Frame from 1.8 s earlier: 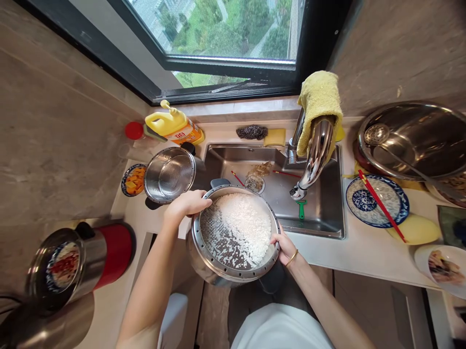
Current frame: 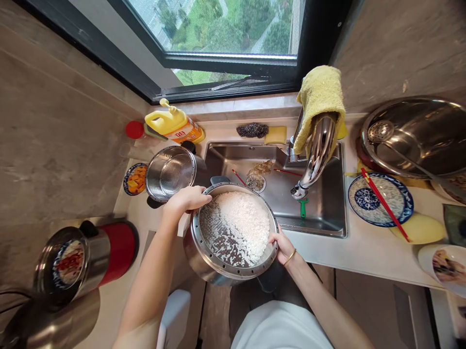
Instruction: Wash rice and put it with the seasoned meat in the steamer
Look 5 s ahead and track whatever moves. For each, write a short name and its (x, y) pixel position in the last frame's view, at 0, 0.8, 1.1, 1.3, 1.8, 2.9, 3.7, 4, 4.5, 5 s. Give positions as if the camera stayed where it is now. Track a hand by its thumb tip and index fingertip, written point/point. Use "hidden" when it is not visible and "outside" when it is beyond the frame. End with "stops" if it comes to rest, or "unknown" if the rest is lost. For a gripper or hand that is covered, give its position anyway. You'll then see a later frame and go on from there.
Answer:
steel steamer basket with rice: (234, 231) (232, 230) (232, 231) (232, 232) (230, 231) (240, 231) (216, 241) (179, 249) (50, 272) (23, 286)
left hand: (207, 200)/(207, 201) (207, 199)/(206, 200) (206, 199)/(205, 199) (206, 199)/(205, 199) (205, 198)/(203, 200) (204, 225)/(208, 215) (175, 253)/(180, 237) (137, 265)/(142, 248) outside/(14, 317) outside/(5, 339)
right hand: (271, 242)/(266, 222) (269, 242)/(264, 223) (268, 242)/(264, 223) (267, 243)/(264, 224) (266, 243)/(262, 222) (275, 227)/(274, 196) (239, 224)/(238, 194) (202, 231)/(208, 200) (56, 233)/(57, 209) (8, 250)/(9, 248)

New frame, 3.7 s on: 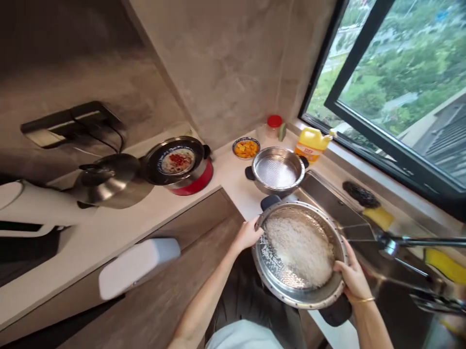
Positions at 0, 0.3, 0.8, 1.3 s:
steel steamer basket with rice: (299, 254) (267, 229) (205, 167) (163, 153)
left hand: (261, 229)/(267, 219) (233, 210)/(239, 200) (158, 173)/(163, 170) (131, 169)/(129, 173)
right hand: (334, 262)/(339, 235) (300, 236)/(309, 215) (234, 151)/(235, 136) (177, 127)/(173, 125)

